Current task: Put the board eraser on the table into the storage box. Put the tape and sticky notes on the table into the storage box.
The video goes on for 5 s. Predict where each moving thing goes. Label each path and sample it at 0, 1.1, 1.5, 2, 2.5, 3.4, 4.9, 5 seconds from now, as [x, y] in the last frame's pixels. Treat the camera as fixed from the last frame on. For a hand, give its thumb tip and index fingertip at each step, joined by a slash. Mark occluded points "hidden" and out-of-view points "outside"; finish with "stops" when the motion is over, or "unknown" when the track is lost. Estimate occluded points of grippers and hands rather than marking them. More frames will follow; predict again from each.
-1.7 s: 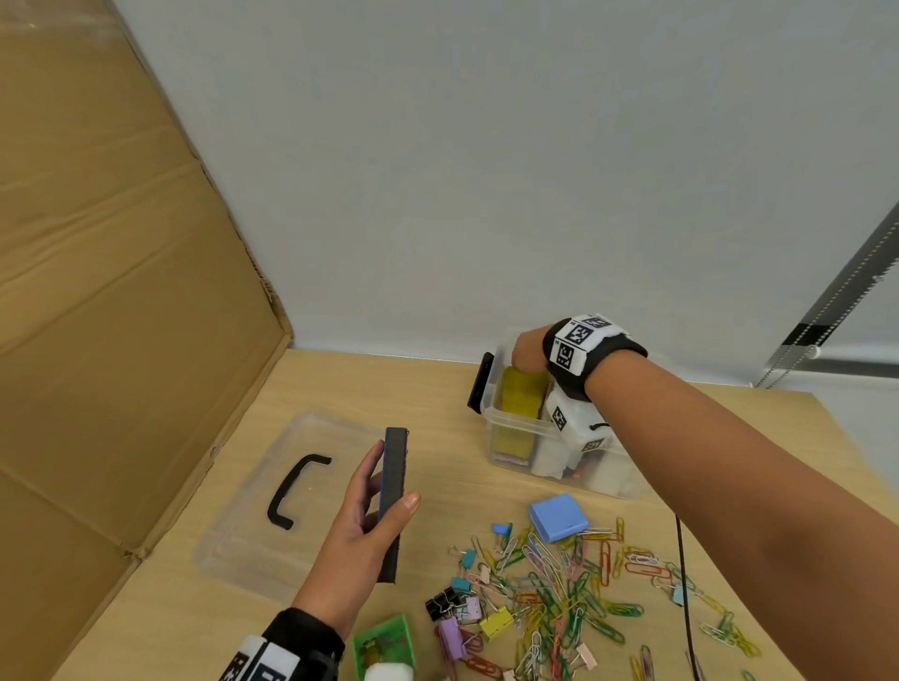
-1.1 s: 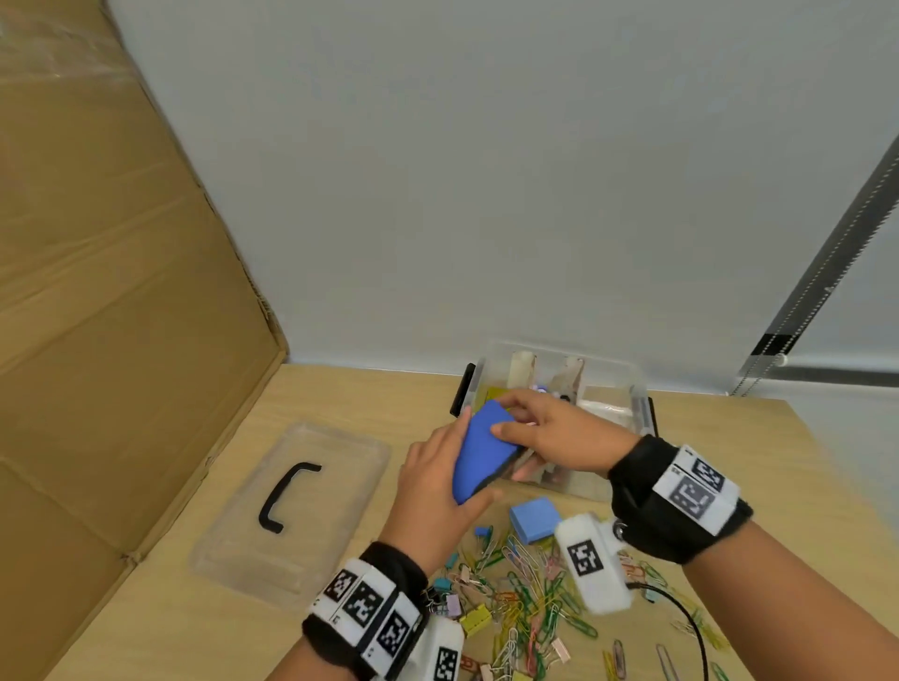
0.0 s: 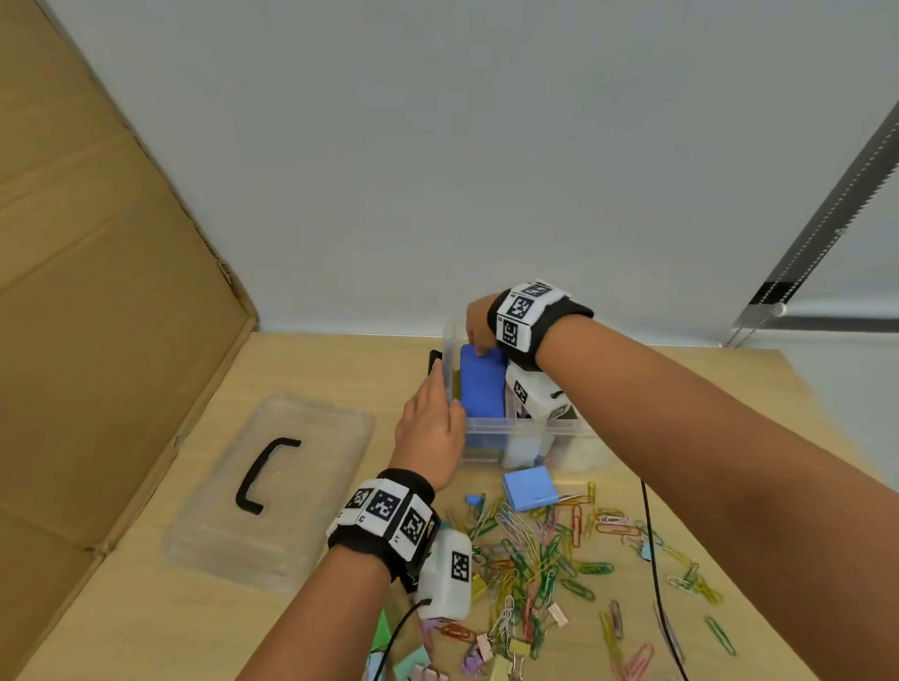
blue board eraser with black felt: [482, 386] [487, 407] stops
small light blue plastic case: [530, 487] [518, 496] [524, 492] [552, 495] [505, 372] [480, 396] [478, 408] [478, 408]
small green plastic case: [381, 632] [381, 632] [366, 616] [356, 544] [362, 518] [341, 527] [472, 371] [472, 375]
left hand: [454, 398]/[438, 359] [401, 578]/[398, 526] [371, 660]/[375, 585] [368, 572]/[366, 514] [378, 538]/[373, 490] [356, 546]/[352, 495] [471, 399]/[453, 361] [471, 401]/[453, 361]
right hand: [481, 356]/[489, 348] [531, 495]/[507, 471] [536, 504]/[523, 468] [536, 510]/[545, 479] [508, 376]/[489, 348] [477, 390]/[482, 381] [472, 360]/[480, 354] [473, 352]/[481, 346]

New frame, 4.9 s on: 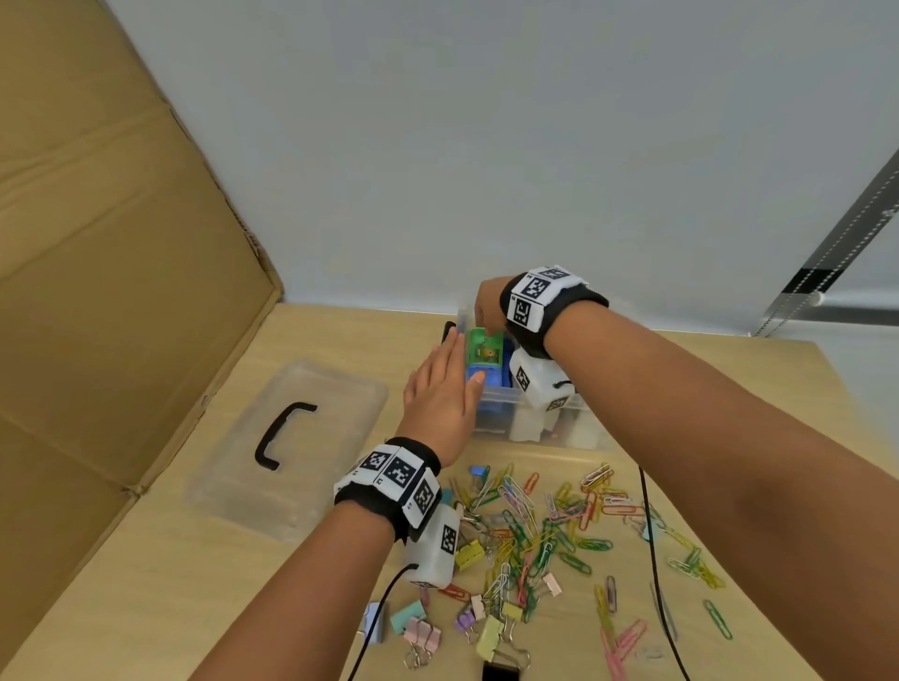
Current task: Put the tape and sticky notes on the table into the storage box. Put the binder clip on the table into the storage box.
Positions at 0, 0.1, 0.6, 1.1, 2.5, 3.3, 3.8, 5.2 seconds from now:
purple binder clip: [426, 567] [426, 567] [426, 567] [426, 567] [426, 568] [598, 402] hidden hidden
small black binder clip: hidden hidden hidden hidden [410, 544] [411, 499] [467, 506] hidden
left hand: [478, 372]/[463, 334] [478, 373]/[463, 334] [482, 376]/[464, 337] [457, 547]/[460, 514] [407, 544]/[414, 524] [420, 511]/[424, 488] [486, 519]/[477, 490] [553, 373]/[567, 363]
right hand: [485, 337]/[494, 332] [488, 331]/[496, 324] [490, 309]/[482, 292] [477, 535]/[483, 528] [428, 581]/[421, 538] [585, 418]/[593, 408] [610, 321]/[613, 320] [651, 390]/[652, 354]

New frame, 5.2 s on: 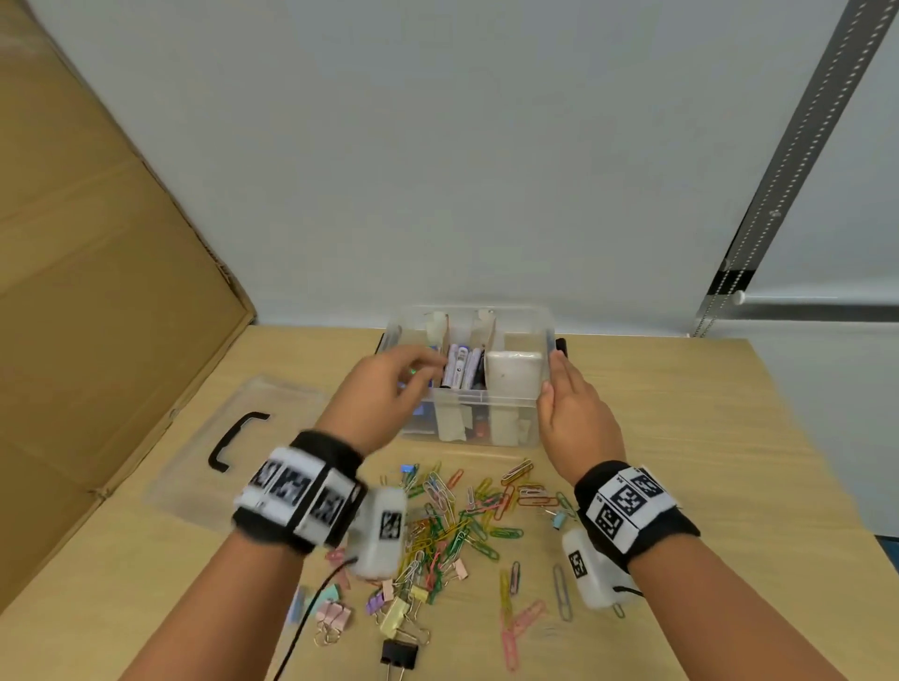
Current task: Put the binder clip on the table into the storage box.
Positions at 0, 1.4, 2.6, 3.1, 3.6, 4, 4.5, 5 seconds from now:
small blue binder clip: [409, 469] [361, 457] hidden hidden hidden hidden hidden hidden
small teal binder clip: [354, 514] [354, 514] [355, 513] [351, 511] [347, 490] [390, 414] [523, 322] hidden
small light blue binder clip: [558, 521] [531, 480] hidden hidden hidden hidden hidden hidden
small pale pink binder clip: [379, 506] [379, 506] [409, 494] [485, 329] hidden hidden hidden hidden
left hand: [433, 367]/[450, 359] [376, 461]/[381, 450] [354, 512]/[360, 494] [356, 510]/[357, 498] [349, 491]/[356, 484] [390, 434]/[399, 429] [517, 319]/[517, 318] [520, 332]/[530, 326]
right hand: [546, 384]/[553, 352] [535, 480]/[524, 479] [404, 483]/[401, 501] [480, 333]/[468, 336] [516, 315]/[518, 319] [528, 372]/[547, 337] [532, 374]/[552, 345] [531, 379]/[548, 348]

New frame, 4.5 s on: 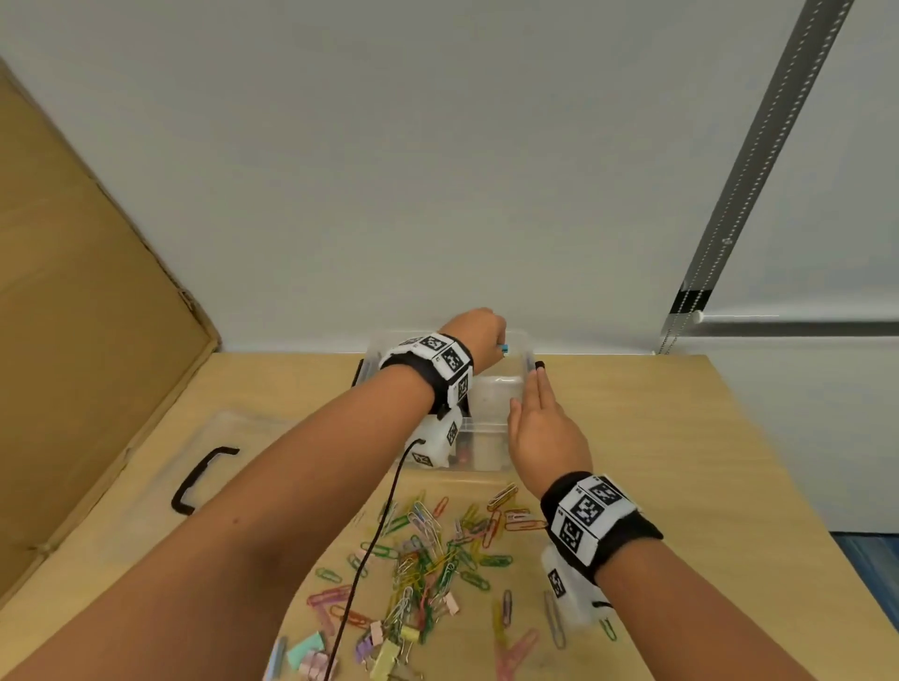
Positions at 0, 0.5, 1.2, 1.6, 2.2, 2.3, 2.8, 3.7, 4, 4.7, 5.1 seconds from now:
small pale pink binder clip: [451, 604] [451, 604] hidden hidden [356, 561] [362, 575] [386, 625] [330, 559] [365, 553] [403, 560] [422, 527]
large black binder clip: outside outside outside outside outside outside outside outside [426, 640] hidden hidden
left hand: [498, 344]/[497, 343] [501, 357]/[510, 351] [387, 666]/[419, 631] [377, 671]/[407, 638] [341, 572]/[344, 582] [357, 589]/[356, 597] [380, 633]/[382, 604] [322, 573]/[322, 561] [364, 566]/[361, 556] [409, 566]/[406, 559] [427, 538]/[424, 528]
right hand: [515, 399]/[532, 369] [514, 404]/[529, 372] [454, 613]/[435, 593] [469, 610]/[442, 574] [438, 617]/[437, 614] [416, 627]/[420, 626] [405, 640]/[416, 612] outside [414, 666]/[403, 625] [487, 360]/[506, 350] [519, 371]/[517, 350]

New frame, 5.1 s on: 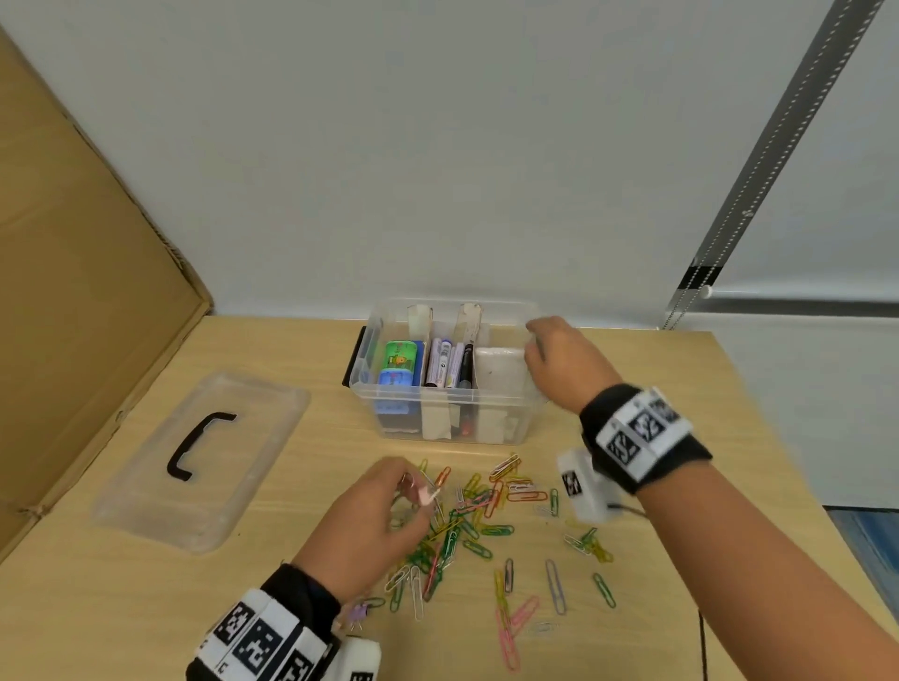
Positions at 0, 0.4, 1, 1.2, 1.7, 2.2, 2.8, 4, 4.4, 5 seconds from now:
periwinkle binder clip: hidden hidden hidden hidden [262, 619] [262, 601] hidden [198, 563] [204, 552] [289, 539]
mint green binder clip: [309, 612] [309, 612] [309, 612] [309, 612] [309, 612] [309, 612] [309, 609] [259, 538] [257, 526] [323, 519]
cluster of pink binder clips: [325, 627] [325, 627] [325, 627] [325, 627] [325, 627] [325, 627] [325, 627] [317, 560] [338, 514] hidden
small purple binder clip: [357, 612] [357, 612] [357, 612] [357, 612] [362, 609] [372, 611] [406, 561] hidden hidden hidden
left hand: [434, 505]/[431, 496] [504, 328]/[501, 308] [478, 355]/[489, 347] [393, 426]/[402, 427] [292, 644]/[308, 588] [289, 618]/[310, 585] [300, 619]/[336, 587] [258, 547]/[281, 534] [257, 534]/[277, 513] [330, 534]/[345, 505]
right hand: [530, 340]/[527, 319] [525, 372]/[532, 337] [527, 373]/[532, 340] [531, 373]/[536, 343] [362, 620]/[351, 594] [355, 610]/[353, 606] [404, 545]/[383, 548] [292, 567]/[315, 524] [338, 506]/[340, 509] [494, 314]/[509, 317]

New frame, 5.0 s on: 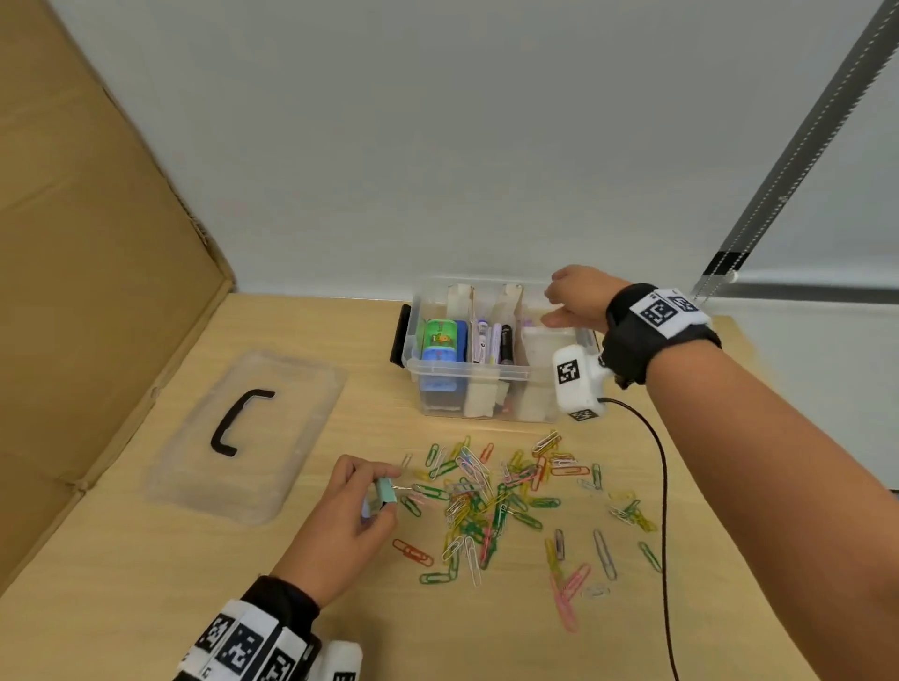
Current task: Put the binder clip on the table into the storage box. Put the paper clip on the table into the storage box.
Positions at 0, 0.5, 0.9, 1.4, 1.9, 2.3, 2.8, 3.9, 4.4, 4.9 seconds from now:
mint green binder clip: [385, 491] [520, 367] hidden hidden hidden hidden hidden hidden hidden hidden
bunch of colored paper clips: [475, 508] [475, 508] [475, 508] [475, 508] [475, 508] [471, 510] [472, 512] [484, 501] [456, 495] [439, 490]
bunch of colored paper clips: [544, 462] [544, 462] [544, 462] [544, 462] [544, 462] [544, 462] [536, 490] [516, 502] [548, 483] [565, 332]
left hand: [395, 506]/[408, 477] [538, 376]/[539, 346] [557, 318]/[554, 297] [471, 375]/[490, 349] [411, 556]/[389, 495] [433, 535]/[436, 467] [460, 517]/[474, 463] [494, 513]/[496, 488] [472, 497]/[483, 482] [461, 497]/[471, 480]
right hand: [543, 293]/[553, 297] [564, 367]/[566, 338] [570, 360]/[562, 350] [566, 376]/[577, 333] [577, 512]/[614, 476] [573, 547]/[594, 489] [537, 532]/[548, 500] [528, 511]/[512, 496] [543, 489]/[529, 477] [563, 326]/[554, 315]

